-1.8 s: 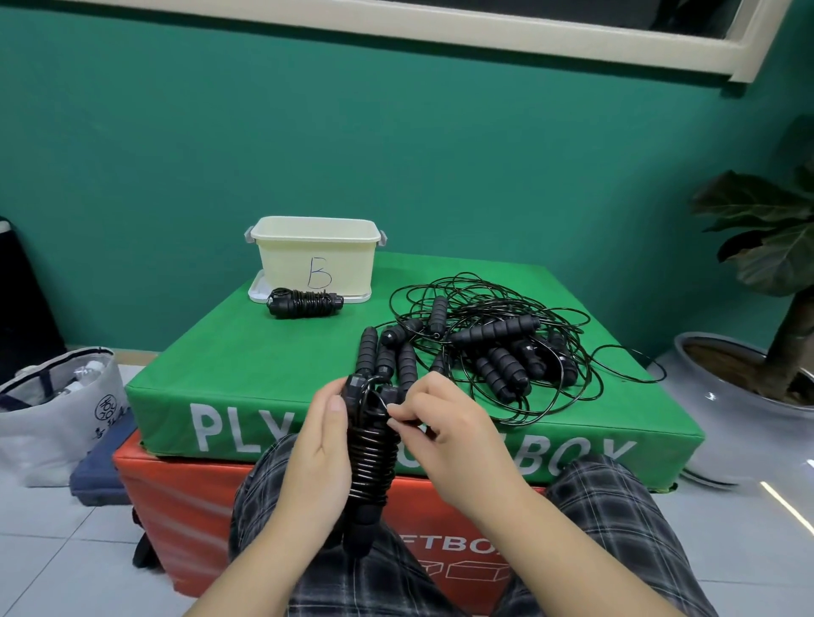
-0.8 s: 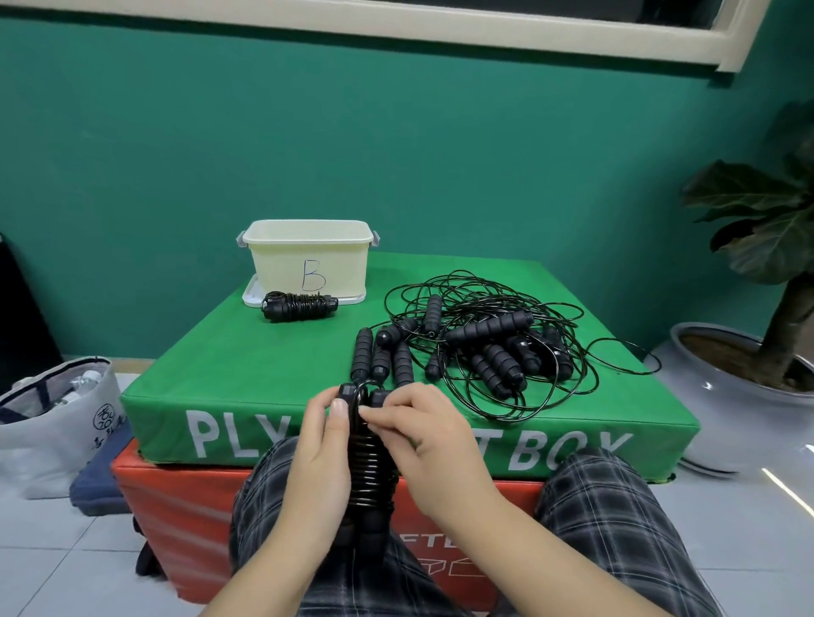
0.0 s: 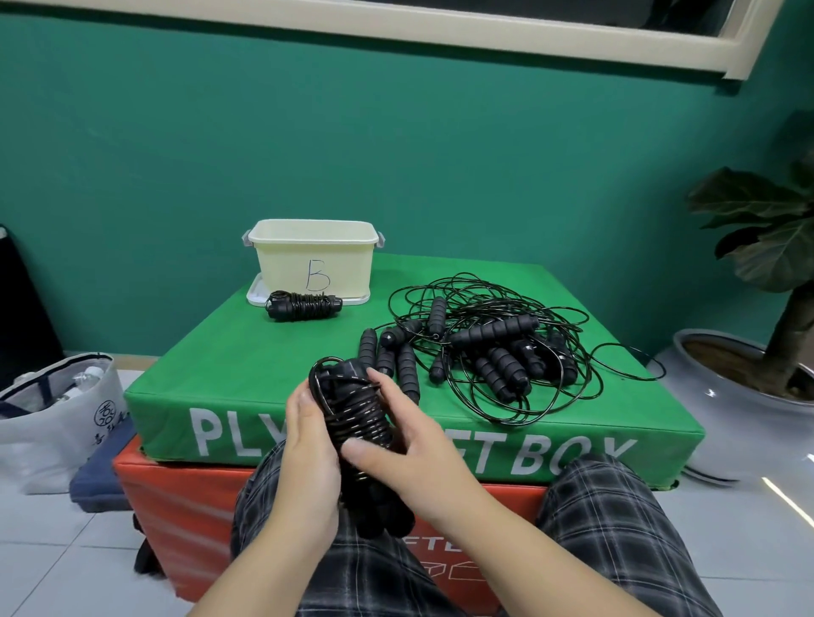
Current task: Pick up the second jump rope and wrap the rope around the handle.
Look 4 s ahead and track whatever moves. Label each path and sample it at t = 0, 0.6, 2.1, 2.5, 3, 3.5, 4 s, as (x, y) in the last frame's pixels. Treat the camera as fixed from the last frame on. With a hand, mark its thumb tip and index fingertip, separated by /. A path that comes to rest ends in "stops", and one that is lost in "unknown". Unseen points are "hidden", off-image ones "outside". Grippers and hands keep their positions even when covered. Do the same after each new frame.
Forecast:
black jump rope with foam handles: (361, 439) (381, 437) (399, 432) (393, 424) (430, 420) (388, 340) (320, 307)
left hand: (305, 384)/(330, 368) (325, 393)/(333, 391) (359, 401)/(363, 429) (336, 413)/(308, 437) (390, 423)/(365, 455) (338, 340)/(340, 353) (276, 321)/(290, 317)
right hand: (340, 445)/(352, 373) (373, 424)/(365, 367) (380, 450)/(392, 389) (380, 438)/(395, 383) (403, 433)/(417, 383) (384, 350)/(391, 328) (395, 326)/(393, 304)

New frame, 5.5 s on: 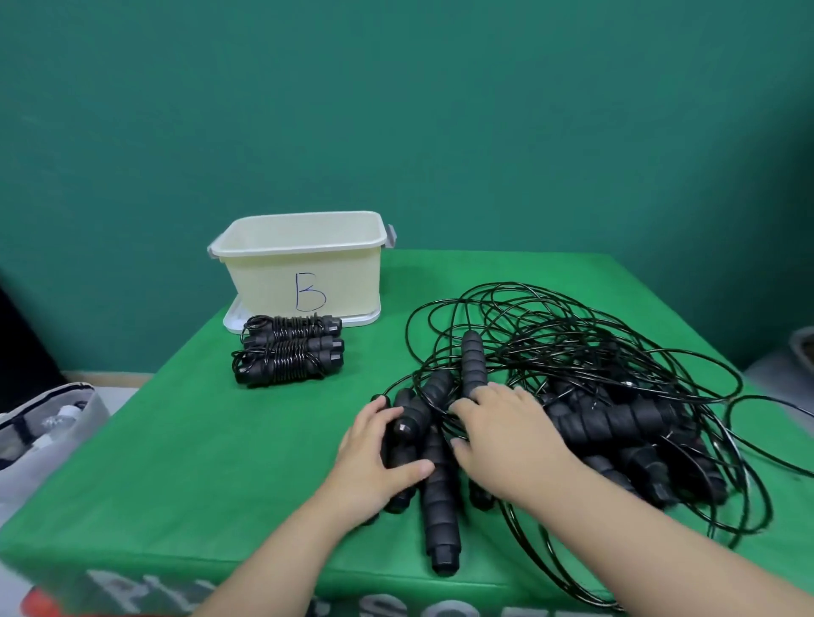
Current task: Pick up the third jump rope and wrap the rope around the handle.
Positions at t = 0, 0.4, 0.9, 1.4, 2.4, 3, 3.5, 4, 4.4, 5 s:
black jump rope with foam handles: (610, 424) (573, 468) (567, 501) (553, 452) (436, 443) (399, 443) (408, 455) (427, 545) (346, 507) (324, 441)
left hand: (434, 465)/(407, 407) (426, 449)/(409, 403) (424, 425)/(415, 384) (471, 344)/(475, 351) (433, 306)/(395, 327) (389, 275)/(357, 306) (434, 276)/(397, 323) (511, 314)/(501, 384) (418, 305)/(410, 360) (342, 195)/(332, 272)
right hand: (445, 430)/(447, 396) (521, 484)/(513, 420) (540, 538)/(555, 496) (522, 465)/(536, 423) (520, 400)/(536, 319) (571, 383)/(557, 369) (703, 385)/(713, 380) (474, 408)/(485, 389) (482, 363)/(509, 302) (501, 207)/(493, 231)

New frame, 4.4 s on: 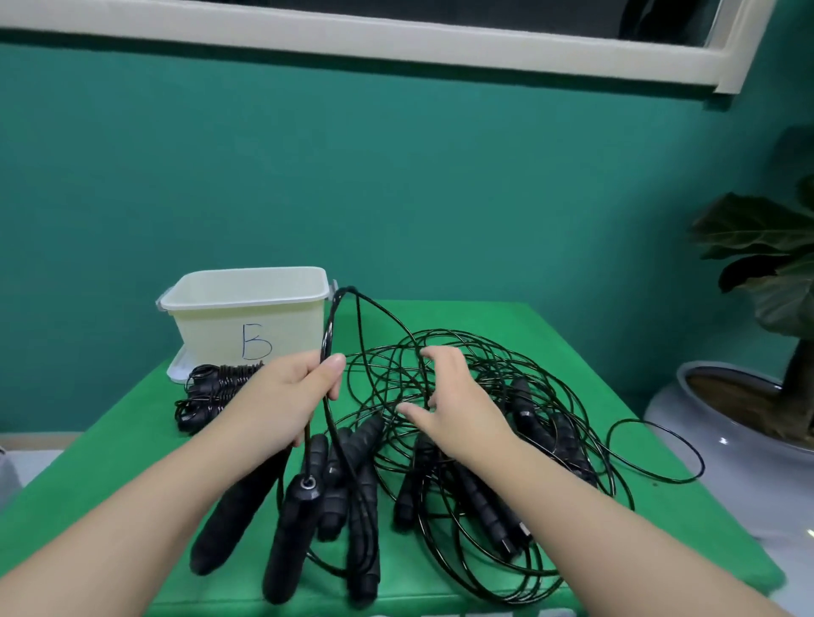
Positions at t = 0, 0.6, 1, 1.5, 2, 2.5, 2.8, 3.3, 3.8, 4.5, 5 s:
black jump rope with foam handles: (273, 515) (260, 466) (235, 523) outside outside outside outside outside outside outside outside
left hand: (340, 353)/(333, 397) (274, 281)/(268, 331) (290, 331)/(269, 339) (248, 495)/(210, 447) outside/(229, 569) (343, 580)/(355, 557) (359, 534)/(420, 538) (386, 616)/(305, 530) outside outside outside
right hand: (399, 399)/(422, 348) (410, 275)/(407, 293) (416, 349)/(407, 315) (276, 564)/(274, 481) (371, 522)/(354, 564) (369, 462)/(384, 511) (412, 396)/(407, 397) (360, 453)/(382, 490) (392, 418)/(400, 446) (320, 442)/(324, 475) (314, 522)/(340, 447)

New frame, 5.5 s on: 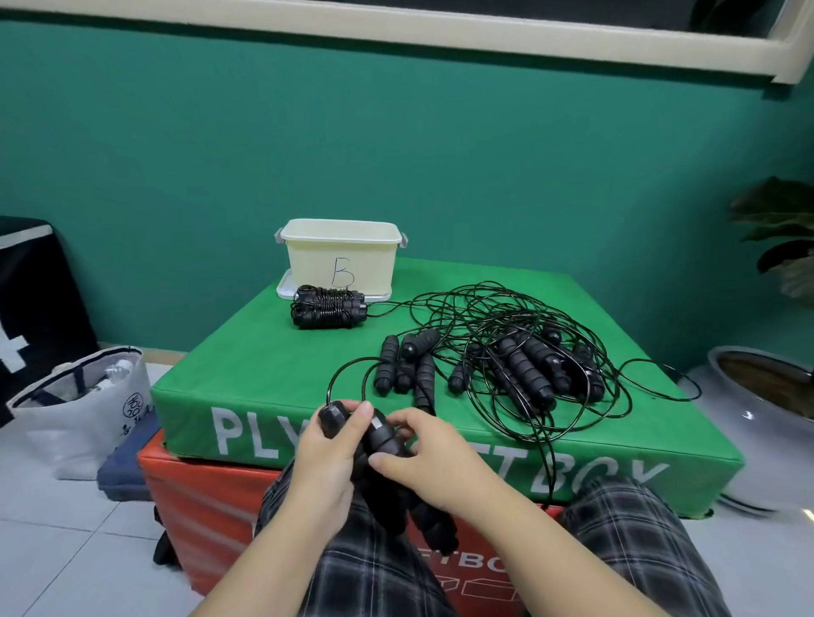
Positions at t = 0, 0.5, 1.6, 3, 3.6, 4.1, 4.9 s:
black jump rope with foam handles: (388, 477) (400, 458) (450, 449) (459, 431) (486, 402) (491, 395) (417, 480)
left hand: (367, 403)/(364, 407) (370, 400)/(396, 391) (414, 437)/(420, 423) (408, 428)/(386, 464) (389, 401)/(412, 392) (432, 452)/(464, 408) (336, 390)/(359, 410)
right hand: (366, 454)/(375, 418) (399, 423)/(401, 402) (482, 461)/(464, 407) (507, 441)/(482, 388) (453, 430)/(469, 425) (473, 395)/(446, 402) (438, 492)/(424, 452)

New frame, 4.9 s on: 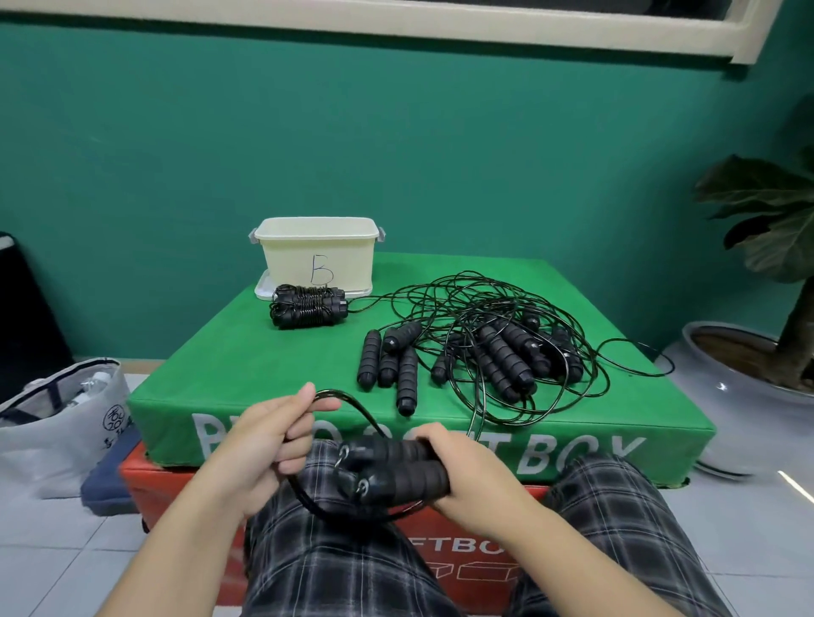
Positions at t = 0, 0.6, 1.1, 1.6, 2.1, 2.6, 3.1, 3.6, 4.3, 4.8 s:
black jump rope with foam handles: (401, 471) (400, 427) (428, 372) (417, 373) (412, 370) (405, 380) (382, 363) (385, 374) (397, 360) (388, 379)
left hand: (315, 388)/(340, 406) (423, 436)/(421, 470) (401, 406)/(413, 444) (404, 457)/(404, 470) (424, 444)/(431, 471) (404, 421)/(411, 442) (385, 400)/(393, 421) (402, 399)/(411, 432) (391, 411)/(408, 407) (392, 408)/(391, 440)
right hand: (423, 480)/(407, 442) (424, 450)/(432, 423) (423, 409)/(437, 399) (434, 401)/(452, 384) (426, 396)/(445, 378) (404, 421)/(401, 422) (407, 373)/(433, 364) (397, 413)/(418, 339) (411, 384)/(406, 372) (422, 375)/(404, 406)

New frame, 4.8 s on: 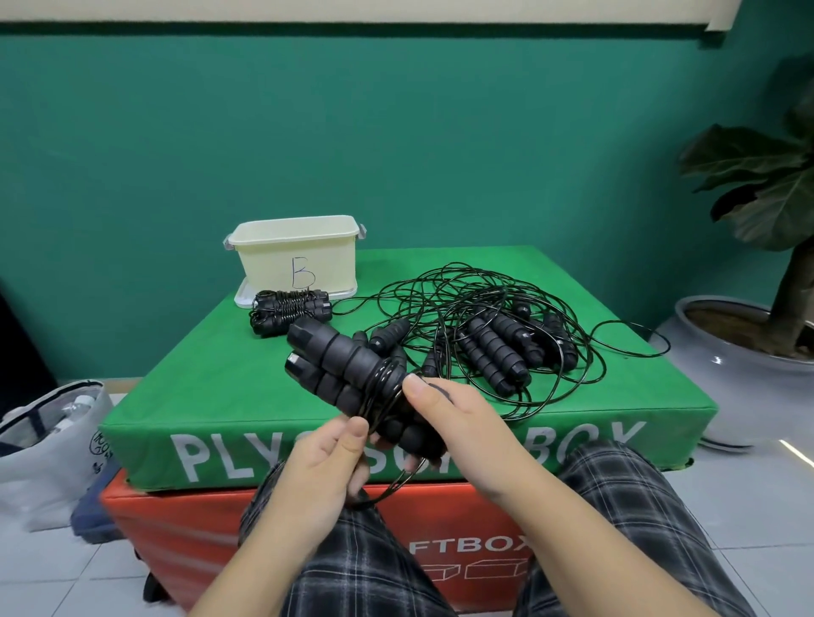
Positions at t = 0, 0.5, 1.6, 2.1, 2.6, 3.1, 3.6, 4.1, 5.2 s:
black jump rope with foam handles: (366, 387) (370, 377) (382, 383) (372, 400) (372, 398) (387, 397) (377, 387) stops
left hand: (369, 420)/(375, 452) (354, 408)/(371, 442) (362, 419)/(367, 460) (363, 420)/(381, 452) (365, 422)/(376, 463) (373, 424)/(387, 466) (361, 409)/(363, 426) (365, 405)/(372, 452) (381, 429)/(396, 462)
right hand: (401, 381)/(387, 413) (399, 390)/(394, 343) (397, 399)/(396, 376) (396, 394)/(384, 413) (400, 392)/(387, 358) (387, 423)/(407, 350) (386, 405)/(390, 369) (404, 382)/(386, 356) (374, 435)/(395, 354)

